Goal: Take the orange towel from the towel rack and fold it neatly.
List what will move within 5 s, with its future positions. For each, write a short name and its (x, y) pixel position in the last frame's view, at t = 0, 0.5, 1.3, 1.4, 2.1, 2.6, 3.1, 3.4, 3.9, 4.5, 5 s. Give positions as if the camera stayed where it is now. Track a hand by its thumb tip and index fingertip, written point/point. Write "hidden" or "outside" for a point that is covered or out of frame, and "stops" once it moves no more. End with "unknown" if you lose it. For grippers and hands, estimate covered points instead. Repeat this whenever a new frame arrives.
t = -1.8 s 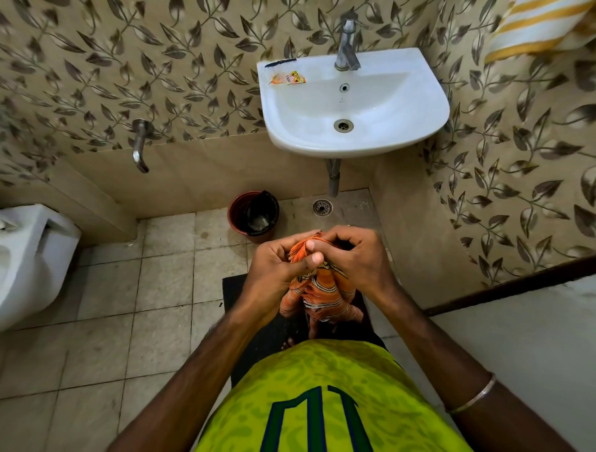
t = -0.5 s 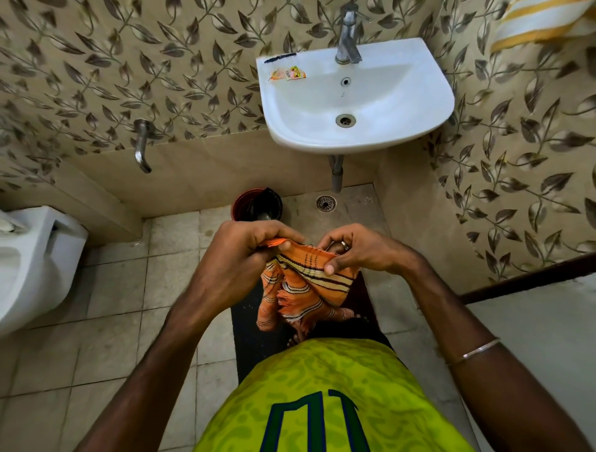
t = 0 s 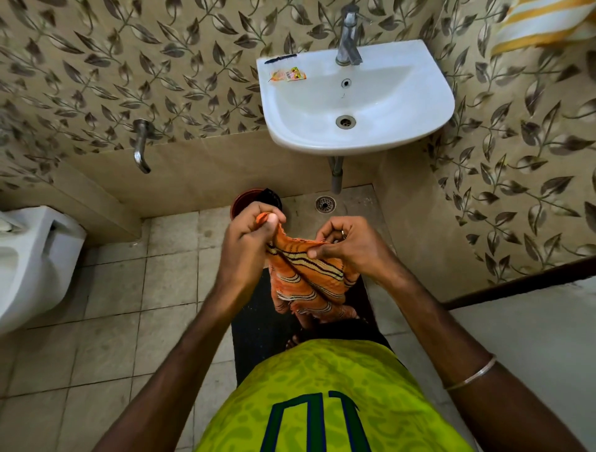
orange striped towel: (307, 280) (314, 288) (302, 279) (304, 279) (300, 284) (307, 284) (323, 292) (315, 289) (318, 289) (321, 285) (317, 286)
left hand: (273, 213)/(287, 220) (320, 243)/(318, 240) (312, 256)/(303, 224) (309, 246)/(305, 232) (283, 246)/(287, 237) (293, 257)/(303, 211) (323, 252)/(320, 244) (306, 242)/(301, 237) (313, 268)/(317, 225) (315, 256)/(314, 243) (299, 250)/(299, 236)
right hand: (309, 253)/(316, 243) (319, 280)/(310, 258) (320, 250)/(325, 242) (320, 249)/(327, 241) (332, 266)/(328, 258) (319, 258)/(317, 258) (333, 272)/(328, 268) (333, 264)/(332, 265) (318, 264)/(320, 262) (338, 270)/(336, 263) (334, 262)/(338, 255)

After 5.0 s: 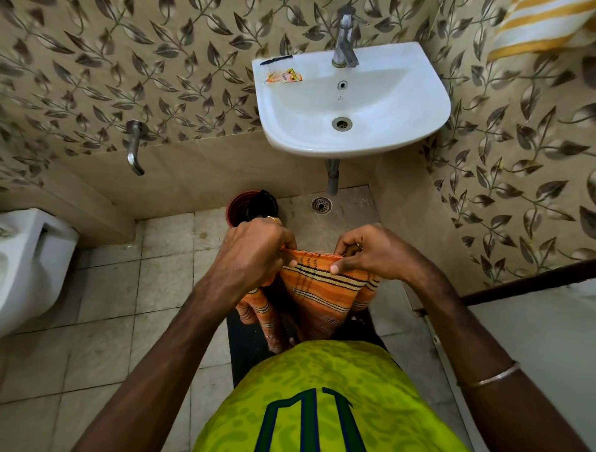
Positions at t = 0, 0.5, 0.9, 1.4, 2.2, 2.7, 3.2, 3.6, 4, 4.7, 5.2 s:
orange striped towel: (315, 294) (318, 300) (316, 298) (309, 298) (320, 297) (317, 294) (329, 301) (320, 297) (308, 294) (308, 282) (306, 273)
left hand: (296, 257)/(296, 243) (334, 283)/(329, 241) (321, 266)/(322, 258) (299, 266)/(299, 257) (323, 268)/(321, 264) (303, 263)/(301, 256) (326, 268)/(328, 261) (316, 265)/(317, 258) (298, 262)/(299, 254) (286, 251)/(286, 243) (276, 236)/(277, 229)
right hand: (332, 269)/(336, 262) (322, 269)/(325, 264) (331, 283)/(332, 274) (334, 278)/(336, 270) (344, 288)/(343, 278) (343, 268)/(343, 266) (338, 279)/(336, 275) (354, 275)/(350, 272) (362, 276)/(354, 272) (371, 240)/(369, 235) (392, 220)/(386, 206)

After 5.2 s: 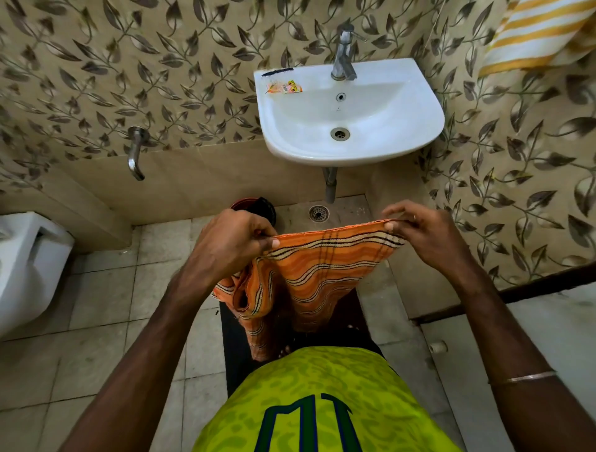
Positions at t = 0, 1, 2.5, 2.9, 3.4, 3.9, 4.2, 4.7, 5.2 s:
orange striped towel: (305, 275) (298, 274) (316, 277) (316, 281) (314, 283) (308, 285) (312, 280) (320, 275) (297, 266)
left hand: (277, 238)/(278, 232) (291, 199)/(279, 208) (309, 219)/(316, 188) (313, 229)/(319, 189) (315, 232)/(321, 191) (297, 231)/(313, 188) (302, 242)/(301, 200) (297, 218)/(311, 210) (270, 196)/(289, 189)
right hand: (389, 225)/(384, 211) (328, 250)/(322, 243) (316, 229)/(326, 225) (315, 231)/(326, 227) (312, 234)/(326, 210) (319, 252)/(318, 244) (316, 241)/(316, 238) (321, 241)/(320, 233) (334, 263)/(329, 251)

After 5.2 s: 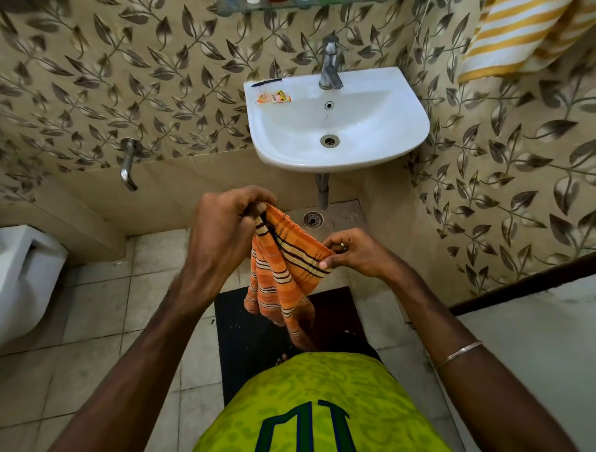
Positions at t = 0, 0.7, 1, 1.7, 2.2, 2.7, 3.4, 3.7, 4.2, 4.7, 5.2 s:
orange striped towel: (284, 270) (277, 263) (279, 255) (296, 234) (273, 247) (297, 256) (277, 239) (287, 240) (300, 234) (310, 240) (304, 240)
left hand: (254, 202)/(272, 195) (204, 198)/(218, 188) (197, 196)/(212, 187) (213, 196)/(224, 190) (202, 182)/(210, 176) (211, 180)/(217, 174) (206, 176)/(212, 171) (215, 185)/(222, 180) (278, 207)/(285, 199) (304, 199)/(310, 189) (295, 188)/(300, 177)
right hand: (322, 267)/(317, 256) (350, 246)/(339, 217) (365, 216)/(360, 190) (382, 187)/(376, 182) (354, 217)/(351, 212) (342, 235)/(340, 231) (340, 222)/(300, 206) (334, 205)/(307, 182) (318, 202)/(315, 182) (317, 192)/(328, 164) (341, 184)/(356, 140)

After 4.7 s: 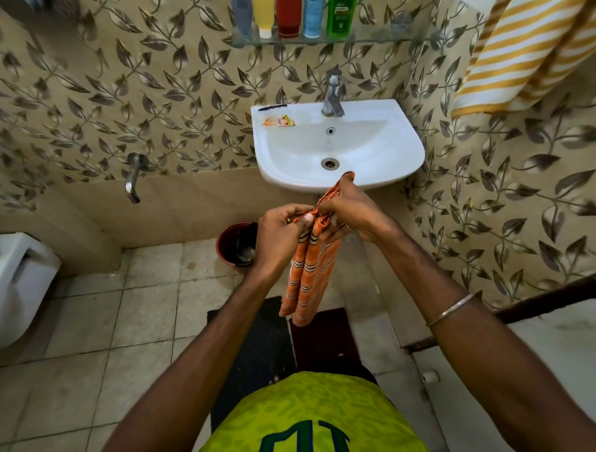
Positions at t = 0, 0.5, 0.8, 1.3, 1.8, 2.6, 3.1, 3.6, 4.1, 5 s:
orange striped towel: (312, 256) (306, 256) (292, 253) (284, 231) (318, 240) (296, 245) (306, 245) (329, 224) (372, 202) (463, 8)
left hand: (308, 216)/(314, 207) (299, 206)/(305, 196) (280, 194)/(286, 188) (231, 167)/(250, 172) (293, 246)/(305, 226) (285, 193)/(279, 178) (257, 176)/(294, 195) (328, 195)/(326, 179) (369, 172)/(371, 151) outside
right hand: (320, 210)/(331, 185) (343, 204)/(357, 164) (321, 234)/(323, 212) (306, 205)/(300, 190) (337, 171)/(330, 161) (332, 209)/(321, 206) (338, 184)/(325, 183) (360, 202)/(355, 174) (417, 173)/(422, 135) outside

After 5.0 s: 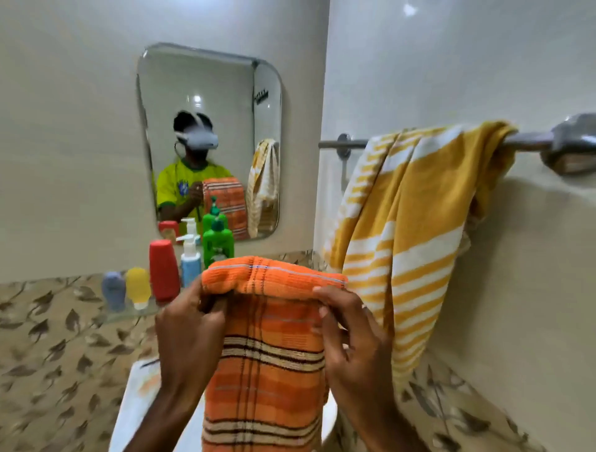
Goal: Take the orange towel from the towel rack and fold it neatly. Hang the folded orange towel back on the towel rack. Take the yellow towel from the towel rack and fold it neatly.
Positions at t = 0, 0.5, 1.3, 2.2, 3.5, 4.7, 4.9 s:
orange striped towel: (268, 354) (297, 197) (361, 196) (370, 189) (343, 178) (343, 178) hidden
yellow and white striped towel: (410, 233) (410, 233) (410, 233) (410, 233) (452, 263) outside outside
left hand: (230, 293)/(232, 276) (269, 157)/(258, 122) (343, 120)/(351, 116) (325, 156)/(331, 167) (393, 178)/(398, 158) outside outside
right hand: (325, 309)/(318, 287) (266, 178)/(278, 117) (337, 136)/(346, 92) (321, 152)/(353, 126) (419, 121)/(409, 111) (316, 430)/(328, 433) outside

